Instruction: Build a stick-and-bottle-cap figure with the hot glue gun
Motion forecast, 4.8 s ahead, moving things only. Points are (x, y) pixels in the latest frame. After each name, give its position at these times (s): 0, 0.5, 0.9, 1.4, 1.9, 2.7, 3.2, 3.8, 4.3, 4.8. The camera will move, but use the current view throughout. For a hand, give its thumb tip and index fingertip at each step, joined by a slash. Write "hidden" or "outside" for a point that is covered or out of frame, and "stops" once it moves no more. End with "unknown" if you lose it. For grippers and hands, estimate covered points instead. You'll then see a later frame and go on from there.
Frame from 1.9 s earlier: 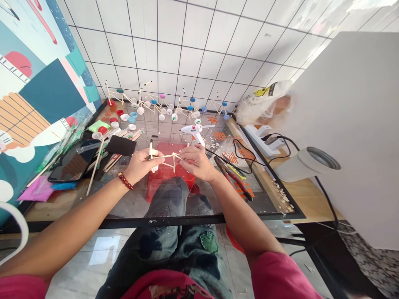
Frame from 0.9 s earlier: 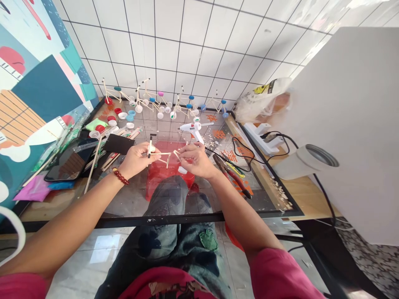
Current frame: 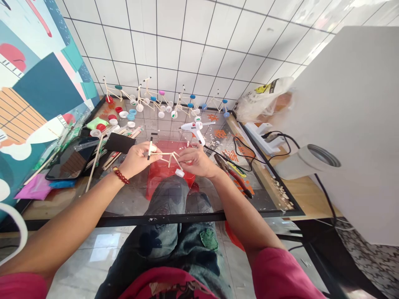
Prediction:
stick axle with two white cap wheels: (179, 164) (180, 164) (181, 165) (179, 162) (180, 157) stops
right hand: (180, 164)/(177, 168) (183, 162)/(176, 167) (177, 161)/(174, 164) (174, 160)/(173, 160) (175, 157)/(175, 159) (178, 156)/(174, 158) (180, 154)/(173, 156) (179, 154)/(174, 155) (178, 155)/(171, 157) (177, 155)/(171, 157)

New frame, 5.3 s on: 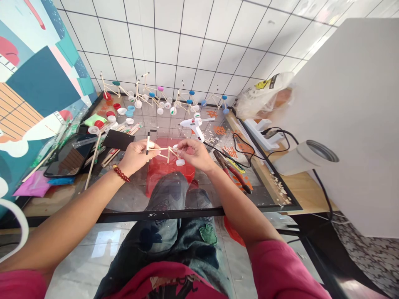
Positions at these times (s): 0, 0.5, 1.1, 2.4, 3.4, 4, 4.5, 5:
left hand: (161, 151)/(159, 153) (159, 162)/(156, 142) (159, 160)/(157, 143) (160, 152)/(157, 151) (162, 157)/(157, 141) (155, 161)/(152, 140) (155, 161)/(152, 138) (119, 131)/(127, 122)
right hand: (176, 152)/(178, 150) (172, 157)/(173, 148) (172, 156)/(172, 152) (173, 155)/(170, 158) (174, 156)/(177, 147) (175, 154)/(176, 140) (180, 147)/(181, 140) (197, 135)/(196, 139)

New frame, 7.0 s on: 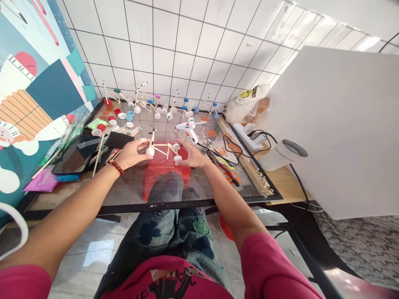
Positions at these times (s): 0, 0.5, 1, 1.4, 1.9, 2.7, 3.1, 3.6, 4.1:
left hand: (155, 158)/(152, 143) (156, 158)/(153, 143) (162, 146)/(158, 147) (162, 144)/(159, 146) (162, 145)/(159, 144) (162, 148)/(159, 143) (159, 160)/(158, 135) (152, 159)/(153, 145) (152, 158)/(154, 147)
right hand: (175, 165)/(174, 140) (169, 150)/(171, 149) (168, 149)/(170, 151) (169, 150)/(168, 151) (169, 150)/(167, 149) (171, 150)/(170, 144) (173, 149)/(172, 142) (187, 140)/(188, 140) (185, 131)/(188, 133)

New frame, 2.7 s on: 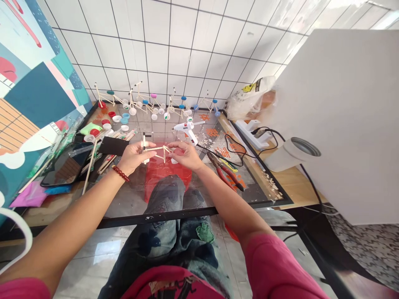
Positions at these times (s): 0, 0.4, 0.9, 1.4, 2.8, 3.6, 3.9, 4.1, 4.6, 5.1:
white hot glue gun: (186, 128) (186, 128) (186, 128) (185, 129) (187, 137) (188, 141) (187, 142) (185, 142) (184, 143) (188, 141)
left hand: (158, 153)/(155, 147) (154, 167)/(154, 138) (148, 165)/(149, 149) (148, 164)/(150, 152) stops
right hand: (168, 154)/(167, 148) (170, 153)/(169, 146) (185, 143)/(186, 142) (183, 133)/(187, 134) (190, 142)/(190, 138) (192, 147)/(190, 141) stops

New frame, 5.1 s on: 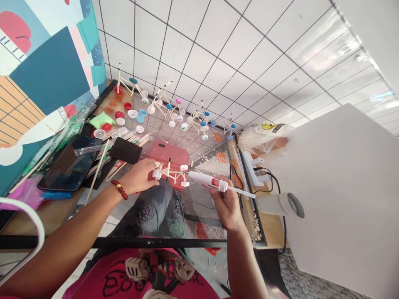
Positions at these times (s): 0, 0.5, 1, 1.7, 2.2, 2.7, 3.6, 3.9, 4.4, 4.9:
white hot glue gun: (210, 181) (210, 180) (211, 181) (209, 183) (204, 185) (200, 163) (196, 138) stops

